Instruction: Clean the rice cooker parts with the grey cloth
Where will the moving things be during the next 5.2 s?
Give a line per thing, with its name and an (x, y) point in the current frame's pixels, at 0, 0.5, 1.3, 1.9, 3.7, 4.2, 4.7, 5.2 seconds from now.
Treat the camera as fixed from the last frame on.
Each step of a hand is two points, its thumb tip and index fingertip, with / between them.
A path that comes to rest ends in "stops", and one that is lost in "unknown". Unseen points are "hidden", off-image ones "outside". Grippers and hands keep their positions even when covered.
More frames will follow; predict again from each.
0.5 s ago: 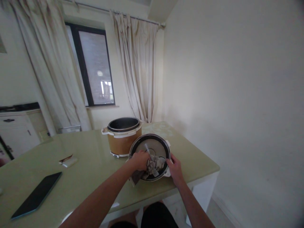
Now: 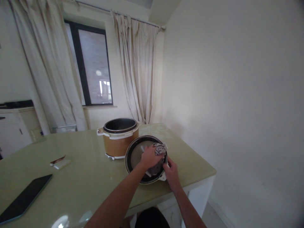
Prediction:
grey patterned cloth: (157, 158) (153, 170) (145, 153) (145, 168) (155, 166) (145, 167) (154, 164) (145, 155)
left hand: (162, 153)/(160, 151) (159, 172)/(156, 165) (143, 149)/(141, 145) (142, 172)/(145, 166) (160, 162)/(161, 160) (138, 173)/(142, 163) (154, 170)/(160, 151) (144, 154)/(147, 146)

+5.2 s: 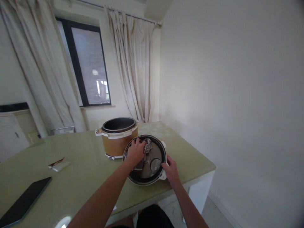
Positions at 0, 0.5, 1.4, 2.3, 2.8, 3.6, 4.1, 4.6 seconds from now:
grey patterned cloth: (144, 153) (147, 153) (151, 154) (151, 149) (156, 162) (137, 161) (148, 145) (151, 163)
right hand: (163, 163)/(159, 153) (164, 162)/(160, 156) (163, 163)/(160, 153) (162, 163)/(159, 153) (159, 164)/(160, 154) (161, 163)/(156, 159) stops

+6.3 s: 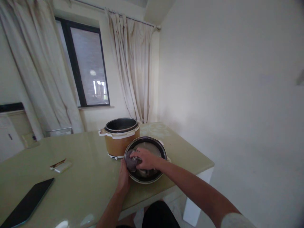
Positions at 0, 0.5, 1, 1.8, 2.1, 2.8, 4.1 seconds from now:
round rice cooker lid: hidden (148, 160) (151, 155) (157, 138) (158, 134) stops
grey patterned cloth: (134, 163) (144, 150) (157, 156) (176, 159) (176, 159) (175, 156) (183, 157)
inner pot with black lining: (122, 129) (122, 129) (122, 129) (122, 129) (122, 129) (122, 128) (153, 144)
right hand: (135, 169)/(130, 159) (144, 147)/(142, 139) (162, 157)/(158, 148) (178, 153)/(180, 152) (178, 153)/(180, 152) (178, 152)/(180, 151) (183, 155)/(181, 151)

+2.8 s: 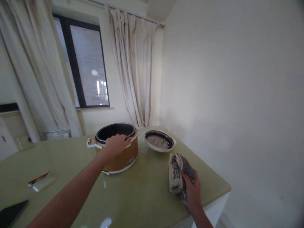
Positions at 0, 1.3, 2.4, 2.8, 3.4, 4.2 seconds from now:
grey patterned cloth: (180, 175) (190, 180) (169, 170) (157, 213) (177, 175) (166, 218)
inner pot with black lining: (115, 136) (151, 170) (142, 185) (144, 180) (145, 181) (151, 183)
left hand: (132, 136)/(126, 139) (163, 180)/(149, 189) (150, 209)/(135, 204) (156, 193)/(144, 201) (158, 204)/(145, 203) (159, 200)/(152, 205)
right hand: (183, 171)/(186, 168) (191, 179)/(188, 170) (164, 163)/(163, 158) (145, 220)/(158, 205) (172, 166)/(168, 166) (159, 214)/(167, 201)

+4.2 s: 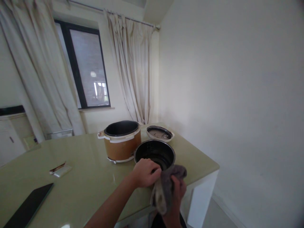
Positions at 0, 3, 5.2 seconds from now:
grey patterned cloth: (167, 186) (150, 159) hidden
inner pot with black lining: (154, 161) (153, 172) (153, 162)
left hand: (161, 171)/(156, 176) (143, 153)/(144, 142) (147, 170)/(138, 155)
right hand: (162, 184)/(167, 174) (150, 172)/(154, 172) unknown

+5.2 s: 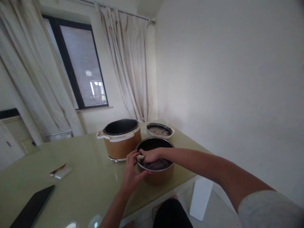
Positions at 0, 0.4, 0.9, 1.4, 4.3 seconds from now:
grey patterned cloth: hidden (156, 162) (157, 154) (159, 148) (158, 162)
left hand: (149, 169)/(139, 154) (148, 168)/(141, 148) (147, 154)/(143, 142) (142, 152)/(140, 142) unknown

